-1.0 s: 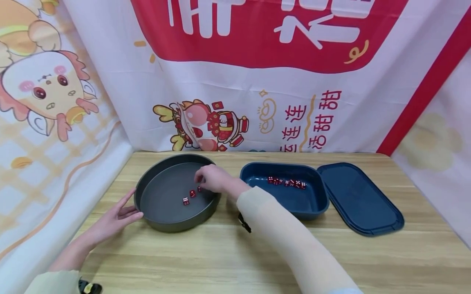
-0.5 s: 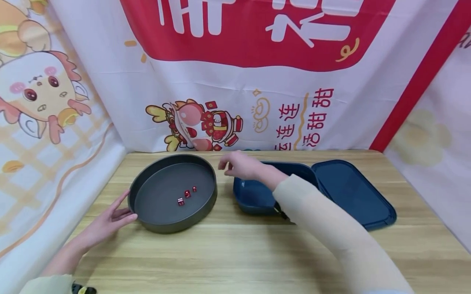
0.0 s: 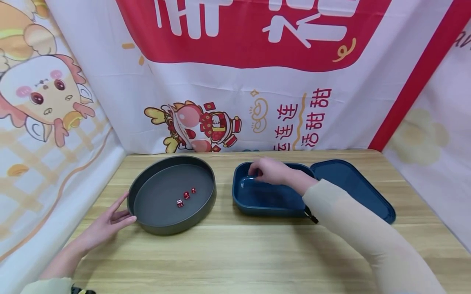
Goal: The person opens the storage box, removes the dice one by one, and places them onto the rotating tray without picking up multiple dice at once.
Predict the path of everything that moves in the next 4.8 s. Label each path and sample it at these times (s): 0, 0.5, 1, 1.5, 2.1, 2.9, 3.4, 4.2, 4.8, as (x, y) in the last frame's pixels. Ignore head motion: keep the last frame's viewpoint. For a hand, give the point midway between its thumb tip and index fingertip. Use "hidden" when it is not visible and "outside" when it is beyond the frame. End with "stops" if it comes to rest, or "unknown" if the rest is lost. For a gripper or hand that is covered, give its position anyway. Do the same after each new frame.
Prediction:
red die with white pips: (265, 179) (266, 179) (264, 182) (263, 180) (239, 174) (188, 182) (175, 190) (176, 196) (176, 196)
right hand: (248, 177) (261, 180) (258, 185) (256, 183) (233, 176) (184, 183) (171, 191) (174, 191) (207, 181)

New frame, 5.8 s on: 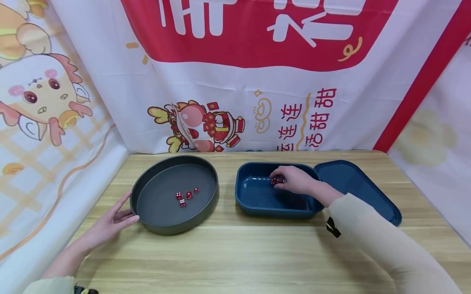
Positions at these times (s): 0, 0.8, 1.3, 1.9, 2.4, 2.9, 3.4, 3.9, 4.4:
red die with white pips: (274, 181) (274, 183) (272, 184) (247, 174) (213, 177) (184, 193) (171, 202) (174, 205) (174, 206)
right hand: (268, 182) (268, 185) (265, 184) (240, 175) (206, 181) (179, 194) (167, 204) (169, 204) (182, 199)

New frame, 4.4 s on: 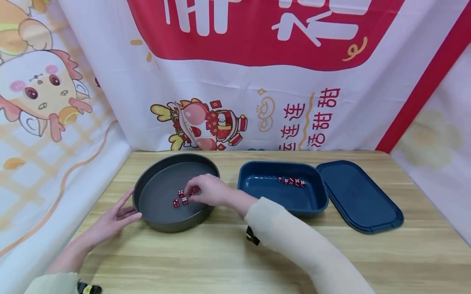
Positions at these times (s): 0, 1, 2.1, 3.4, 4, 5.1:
small red die with white pips: (280, 180) hidden (280, 180) (250, 174) (214, 177) (197, 196)
right hand: (184, 196) (255, 186) (275, 181) (246, 175) (209, 178) (195, 193)

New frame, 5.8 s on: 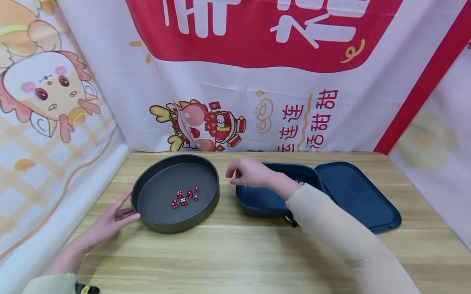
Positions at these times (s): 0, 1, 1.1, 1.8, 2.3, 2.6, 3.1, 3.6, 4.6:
small red die with white pips: (284, 182) (284, 182) (284, 182) (284, 183) (285, 184) (283, 184) (276, 178) (256, 171) (198, 184)
right hand: (224, 181) (277, 182) (278, 182) (278, 184) (280, 185) (279, 185) (272, 178) (251, 171) (194, 185)

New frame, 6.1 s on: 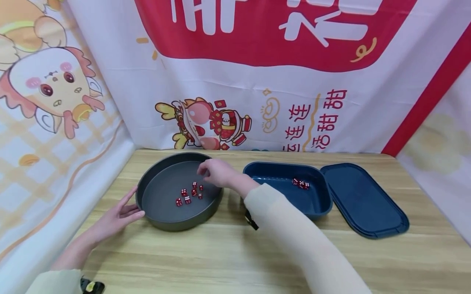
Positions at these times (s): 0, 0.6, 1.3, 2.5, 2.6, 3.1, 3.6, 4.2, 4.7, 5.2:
red die with white pips: (296, 182) (296, 182) (296, 182) (292, 186) (292, 186) (286, 181) (267, 170) (232, 165) (204, 174) (202, 179)
right hand: (197, 178) (234, 181) (284, 184) (285, 188) (285, 188) (280, 182) (261, 171) (227, 167) (199, 177) (196, 179)

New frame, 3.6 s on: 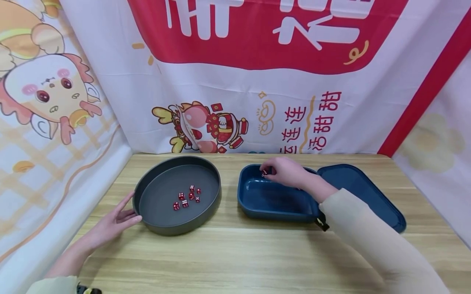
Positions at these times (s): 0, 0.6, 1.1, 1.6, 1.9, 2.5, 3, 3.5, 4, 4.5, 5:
red die with white pips: (264, 172) (229, 168) (201, 178) (199, 183) stops
right hand: (258, 174) (224, 171) (196, 181) (194, 183) (194, 182) (205, 173) (236, 180) (278, 179) (293, 185) stops

